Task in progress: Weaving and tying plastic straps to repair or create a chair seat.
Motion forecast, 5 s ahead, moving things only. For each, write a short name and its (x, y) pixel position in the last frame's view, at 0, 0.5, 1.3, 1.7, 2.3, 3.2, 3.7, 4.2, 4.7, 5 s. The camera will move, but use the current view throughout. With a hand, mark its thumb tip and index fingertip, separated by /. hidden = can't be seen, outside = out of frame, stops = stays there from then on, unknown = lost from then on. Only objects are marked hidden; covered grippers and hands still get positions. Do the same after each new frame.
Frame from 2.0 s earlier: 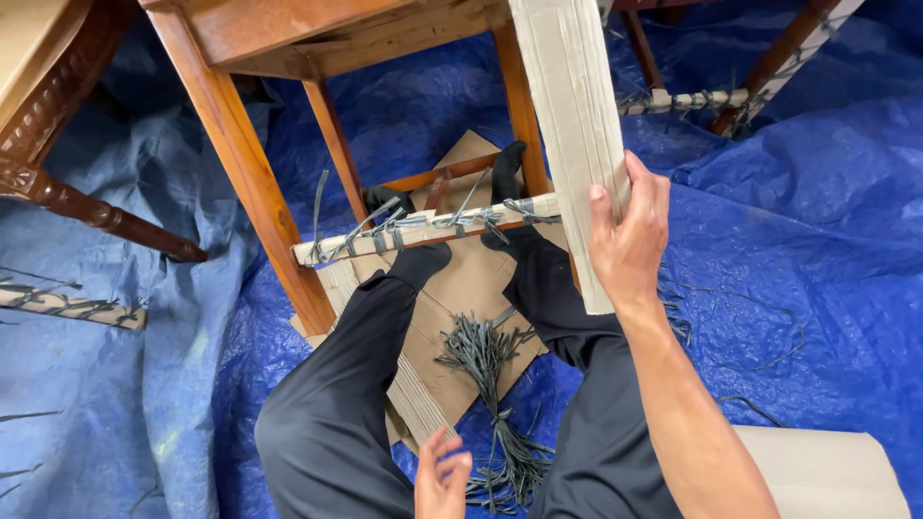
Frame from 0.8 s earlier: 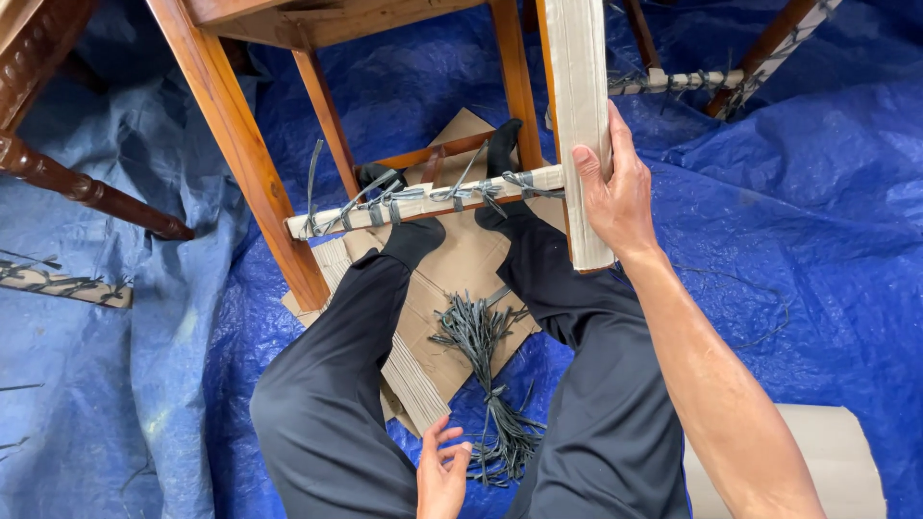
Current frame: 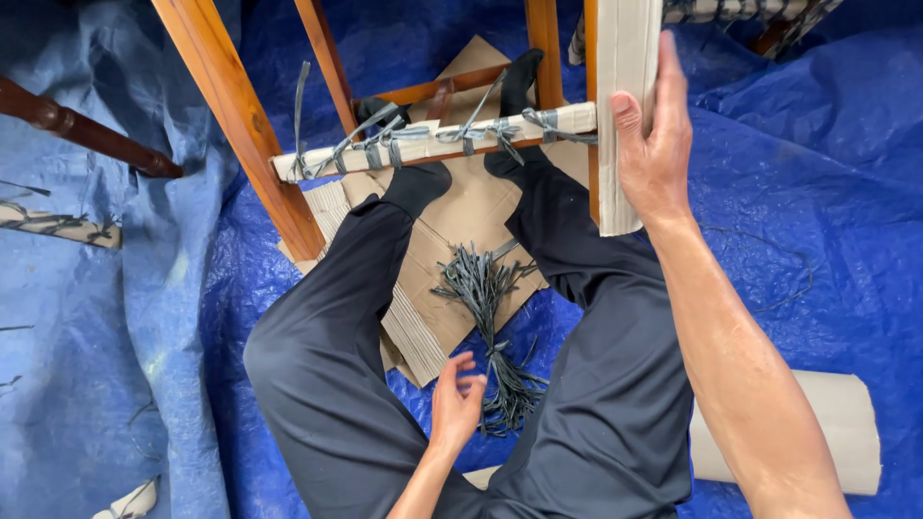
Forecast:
folded cardboard strip: (627, 69) (634, 93) (640, 156) (638, 153) (630, 132) (672, 13) stops
bundle of grey plastic straps: (489, 336) (487, 310) (496, 311) (492, 312) (688, 342) (682, 135) (681, 136) (672, 135) (538, 198) (522, 269)
single grey plastic strap: hidden hidden hidden hidden hidden hidden (647, 36) outside (765, 81) (682, 180)
left hand: (481, 379)/(470, 355) (493, 304)/(487, 300) (699, 86)/(674, 80) (690, 90)/(666, 71) (669, 92)/(656, 68) (637, 4)/(612, 26) outside/(643, 29) outside outside (717, 20)/(691, 77)
right hand: (619, 103)/(663, 41) (618, 100)/(655, 110) (508, 293)/(535, 295) (481, 314)/(493, 311) (652, 335)/(653, 332) (634, 150)/(633, 139) (629, 154)/(630, 149) (624, 159)/(623, 159) (535, 254)/(557, 203) (614, 200)/(609, 171)

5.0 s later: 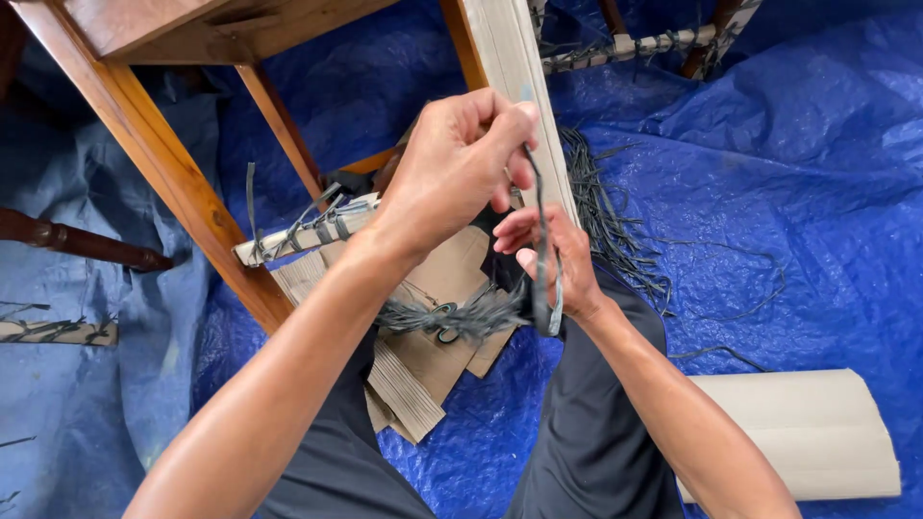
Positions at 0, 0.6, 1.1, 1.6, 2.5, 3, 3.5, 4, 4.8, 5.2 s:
folded cardboard strip: (516, 84) (516, 84) (516, 84) (516, 84) (512, 102) stops
single grey plastic strap: (542, 238) (595, 135) (564, 45) (540, 56) (490, 139) (501, 151) (531, 154) (515, 149) (522, 159) (510, 171)
left hand: (532, 108)/(531, 151) (499, 34)/(502, 59) (499, 30)/(497, 53) (496, 40)/(485, 41) (463, 110)/(470, 86) (474, 157)/(480, 159) (506, 176)/(501, 162) (508, 180)/(496, 175) (524, 166)/(513, 158) (494, 158)/(503, 150)
right hand: (520, 250)/(514, 223) (597, 196)/(558, 185) (594, 78)/(576, 84) (564, 42)/(558, 43) (510, 153)/(530, 135) (506, 157)/(555, 137) (517, 152)/(555, 143) (535, 156)/(532, 149) (512, 176)/(516, 166) (518, 166)/(515, 168)

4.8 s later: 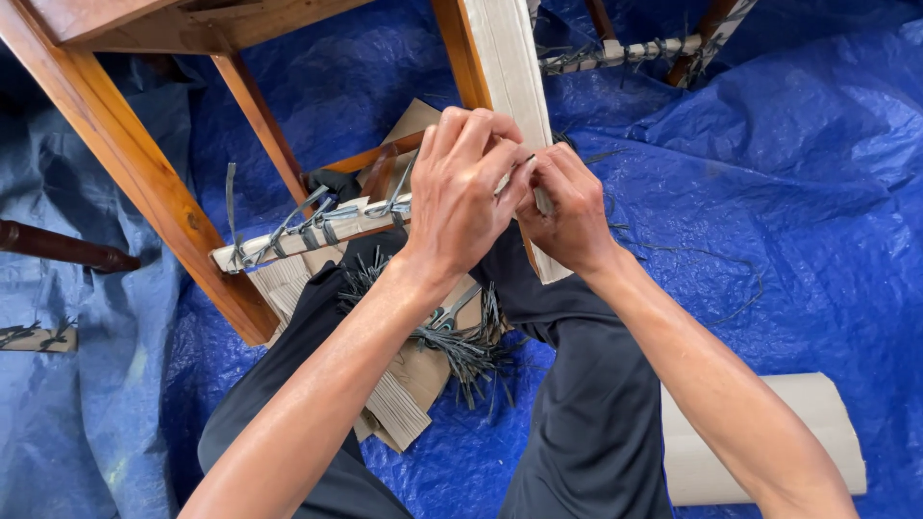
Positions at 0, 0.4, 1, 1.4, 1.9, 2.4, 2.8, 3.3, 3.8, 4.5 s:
single grey plastic strap: (528, 163) (514, 173) (520, 188) (518, 186) (518, 169) (508, 170) (518, 157) (517, 163) (513, 164) (510, 142)
left hand: (531, 171)/(520, 162) (499, 160)/(508, 152) (513, 149)/(502, 183) (506, 158)/(505, 187) (504, 159)/(507, 165) (496, 147)/(497, 155) (473, 122)/(471, 143) (479, 149)/(467, 162) (489, 170)/(474, 174) (517, 151)/(506, 133)
right hand: (516, 179)/(521, 169) (522, 169)/(520, 170) (525, 172)/(526, 175) (524, 173)/(523, 172) (519, 166)/(532, 169) (526, 168)/(536, 172) (566, 147)/(574, 163) (542, 173)/(547, 155) (526, 155)/(532, 159) (519, 156)/(516, 148)

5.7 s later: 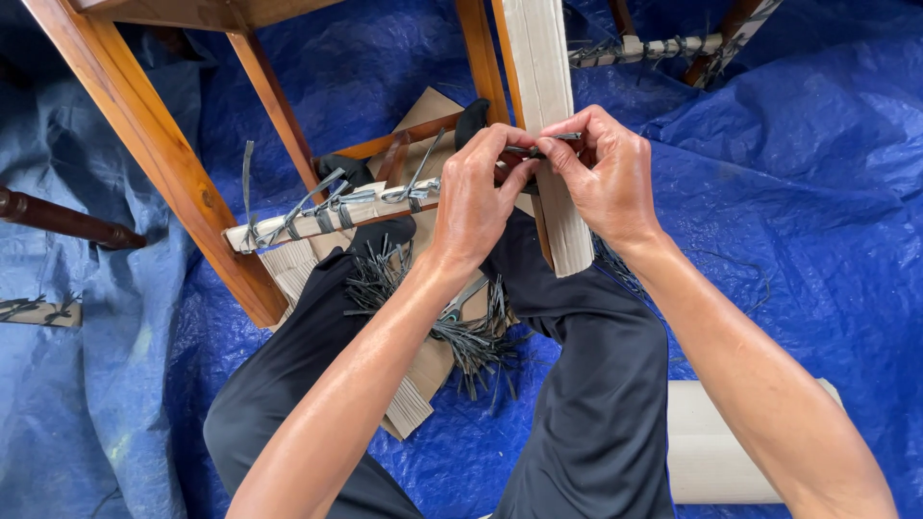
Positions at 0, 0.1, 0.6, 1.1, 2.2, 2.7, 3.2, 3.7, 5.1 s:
bundle of grey plastic straps: (447, 326) (447, 326) (447, 326) (447, 326) (447, 326) (447, 326) (447, 326) (398, 390) (414, 317)
left hand: (535, 160)/(528, 141) (537, 158)/(530, 141) (531, 152)/(521, 139) (537, 176)/(524, 172) (537, 174)/(522, 176) (581, 347)/(574, 329) unknown
right hand: (542, 138)/(550, 141) (541, 136)/(552, 139) (544, 163)/(540, 143) (548, 161)/(549, 154) (550, 123)/(564, 124) (618, 256)/(621, 248) (501, 324)/(513, 308) (462, 363)/(470, 346) (439, 395)/(438, 384)

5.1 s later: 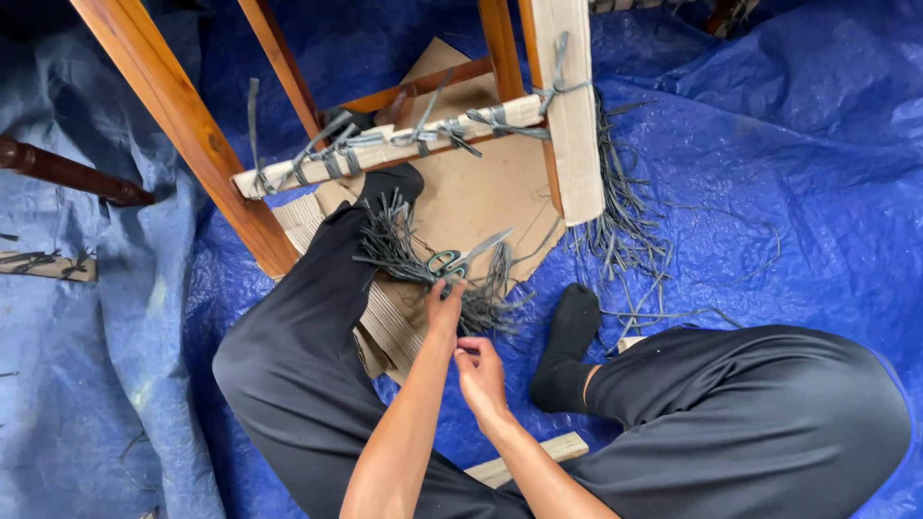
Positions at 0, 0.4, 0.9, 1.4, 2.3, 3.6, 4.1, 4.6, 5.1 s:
bundle of grey plastic straps: (433, 277) (441, 296) (499, 293) (511, 307) (490, 308) (510, 325) stops
single grey plastic strap: hidden hidden hidden hidden (412, 241) (764, 163) (602, 131) (554, 144) (546, 159)
left hand: (460, 284)/(444, 281) (452, 333)/(458, 324) (457, 329)/(465, 327) (398, 258)/(401, 246) (386, 222)/(392, 229) (515, 205)/(522, 196) (545, 154)/(550, 143) (545, 137)/(551, 133) (502, 178)/(511, 182)
right hand: (458, 354)/(457, 345) (495, 293)/(497, 285) (494, 304)/(484, 300) (521, 301)/(490, 309) (488, 316)/(485, 328) (739, 91)/(727, 114) (612, 125)/(588, 111) (618, 126)/(590, 110) (649, 114)/(640, 117)

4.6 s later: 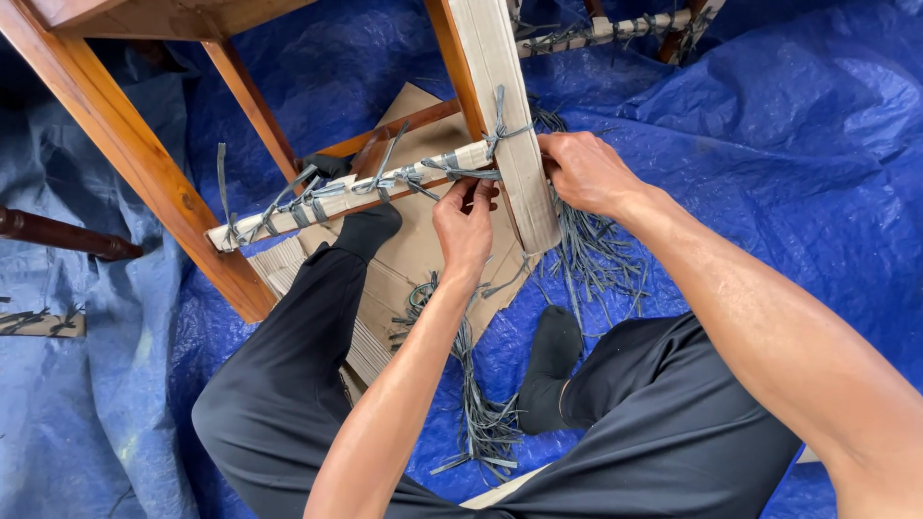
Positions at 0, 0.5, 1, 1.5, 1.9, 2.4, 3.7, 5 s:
single grey plastic strap: (498, 182) (491, 196) (475, 181) (520, 197) (529, 184) (537, 181) (504, 202) (523, 168)
left hand: (488, 176)/(495, 171) (449, 217)/(460, 218) (444, 205)/(451, 199) (521, 227)/(522, 212) (525, 189)/(526, 173) (533, 172)/(533, 158) (490, 169)/(493, 189) (500, 178)/(496, 168)
right hand: (556, 163)/(529, 148) (582, 151)/(577, 153) (578, 154)/(551, 148) (540, 178)/(537, 167) (524, 187)/(518, 172) (515, 184)/(512, 168) (514, 189)/(513, 183) (527, 164)/(537, 160)

